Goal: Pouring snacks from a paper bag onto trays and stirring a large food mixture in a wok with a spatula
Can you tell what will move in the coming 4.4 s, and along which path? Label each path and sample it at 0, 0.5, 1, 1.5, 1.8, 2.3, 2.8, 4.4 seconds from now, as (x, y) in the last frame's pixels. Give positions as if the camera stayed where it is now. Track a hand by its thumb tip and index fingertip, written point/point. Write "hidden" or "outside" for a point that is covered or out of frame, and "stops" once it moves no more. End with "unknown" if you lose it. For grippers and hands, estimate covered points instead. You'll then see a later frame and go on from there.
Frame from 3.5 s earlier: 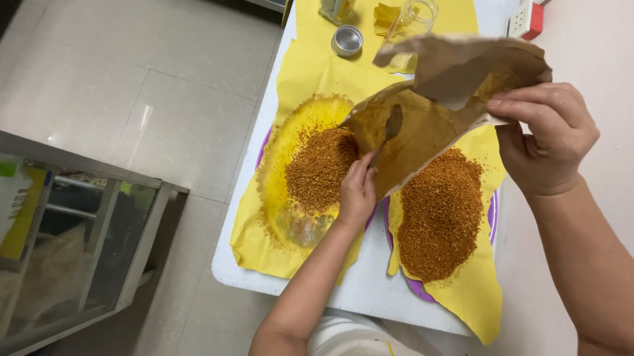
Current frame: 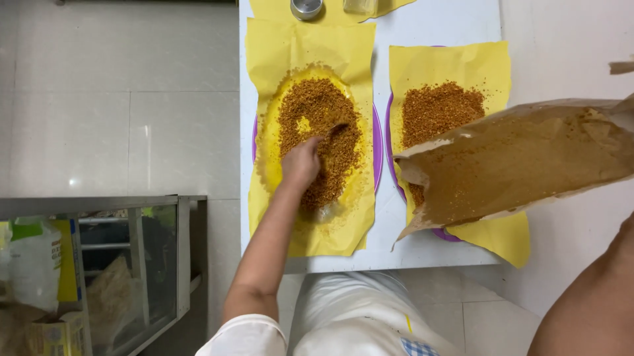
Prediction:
brown paper bag: hidden hidden hidden (581, 242) (503, 279) outside outside outside
small metal spoon: (328, 135) (297, 136) (296, 193) (289, 206) (289, 206) (289, 206) (289, 206) hidden
left hand: (314, 153)/(323, 142) (292, 167)/(294, 145) (289, 220)/(290, 199) (417, 264)/(387, 235) (387, 290)/(382, 283) (377, 320)/(384, 311) outside outside

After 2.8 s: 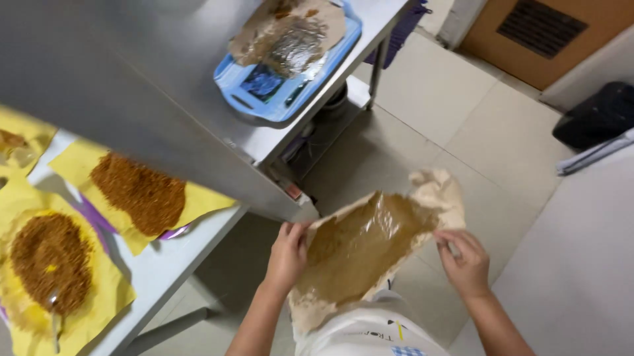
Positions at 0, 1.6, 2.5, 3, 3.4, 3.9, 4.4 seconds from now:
brown paper bag: (367, 245) outside hidden hidden hidden hidden hidden
left hand: (301, 237)/(310, 224) outside outside outside outside outside outside
right hand: (439, 239)/(434, 235) outside (436, 18)/(434, 15) (411, 11)/(406, 9) (412, 3)/(407, 2) outside outside

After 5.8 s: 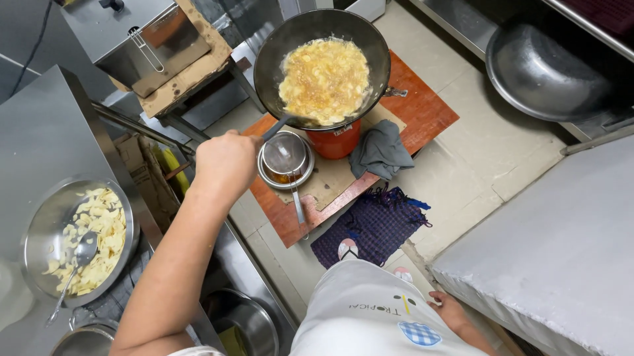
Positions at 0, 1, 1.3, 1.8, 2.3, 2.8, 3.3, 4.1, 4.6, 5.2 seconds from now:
gray slotted spatula: (278, 125) (304, 105) (310, 95) (307, 100) (308, 109) (324, 107) (288, 122) (309, 76) (298, 112) (298, 104)
left hand: (238, 158)/(261, 151) (290, 141)/(292, 137) (292, 137)/(297, 123) (294, 138)/(298, 130) (296, 147)/(301, 139) (307, 146)/(311, 137) (260, 145)/(263, 154) (288, 114)/(297, 100) (266, 149)/(282, 135) (275, 142)/(287, 131)
right hand: (425, 300)/(427, 293) (417, 316)/(422, 323) (422, 300)/(428, 314) (424, 302)/(419, 302) (424, 303)/(422, 308) (426, 302)/(423, 303) (425, 313)/(421, 313) (425, 302)/(423, 304) stops

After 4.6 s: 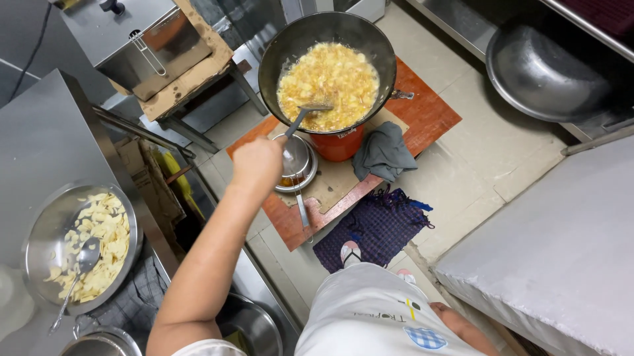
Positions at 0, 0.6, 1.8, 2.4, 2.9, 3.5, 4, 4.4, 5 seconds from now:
gray slotted spatula: (300, 117) (300, 108) (306, 98) (325, 113) (335, 104) (319, 96) (328, 105) (318, 68) (314, 123)
left hand: (269, 154)/(285, 140) (278, 147)/(290, 136) (292, 139)/(297, 134) (320, 145)/(320, 146) (330, 139)/(329, 138) (318, 136)/(319, 133) (315, 147)/(320, 136) (316, 108)/(318, 97) (296, 166)/(305, 158)
right hand: (427, 302)/(426, 304) (427, 303)/(425, 306) (408, 289)/(419, 293) (421, 256)/(429, 260) (428, 244)/(437, 248) (436, 240)/(444, 245) (440, 237)/(447, 242) (440, 240)/(447, 247) (426, 249)/(433, 258)

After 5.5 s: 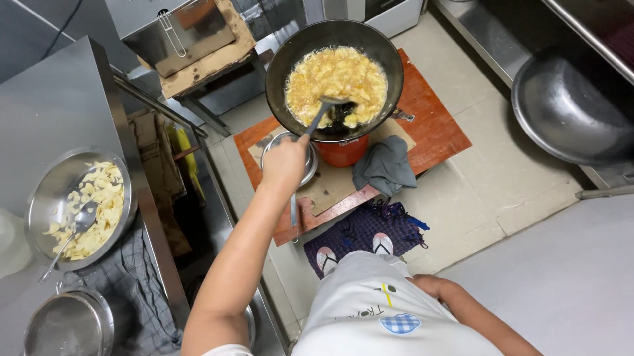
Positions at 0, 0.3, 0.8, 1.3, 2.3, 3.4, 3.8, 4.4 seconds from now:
gray slotted spatula: (320, 115) (327, 126) (332, 112) (320, 107) (310, 111) (302, 84) (312, 104) (319, 134)
left hand: (290, 157)/(305, 138) (304, 161)/(315, 147) (319, 146)/(319, 144) (309, 142)/(309, 142) (303, 147)/(304, 146) (292, 120)/(295, 110) (297, 140)/(302, 132) (298, 168)/(306, 161)
right hand: (400, 278)/(408, 287) (401, 278)/(409, 285) (402, 278)/(411, 287) (409, 184)/(409, 179) (415, 151)/(418, 148) (421, 206)/(423, 203) (424, 212)/(426, 210) (423, 217)/(426, 215)

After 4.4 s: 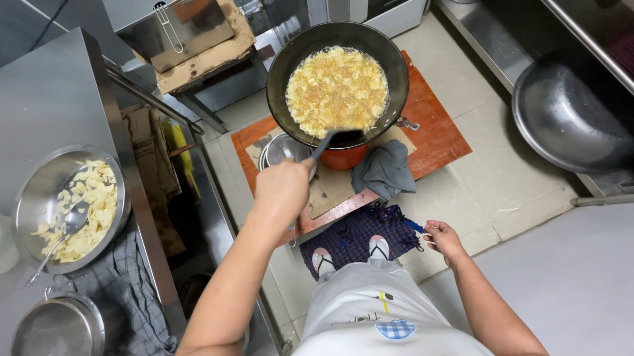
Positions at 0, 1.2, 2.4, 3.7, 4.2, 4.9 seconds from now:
gray slotted spatula: (325, 142) (294, 108) (329, 116) (331, 114) (313, 115) (331, 116)
left hand: (303, 178)/(311, 170) (286, 152)/(288, 141) (311, 151)/(314, 147) (318, 151)/(318, 148) (310, 149)/(309, 150) (322, 149)/(320, 149)
right hand: (425, 225)/(428, 222) (423, 236)/(426, 233) (423, 238)/(426, 235) (414, 240)/(418, 238) (413, 240)/(417, 237) (393, 228)/(393, 221)

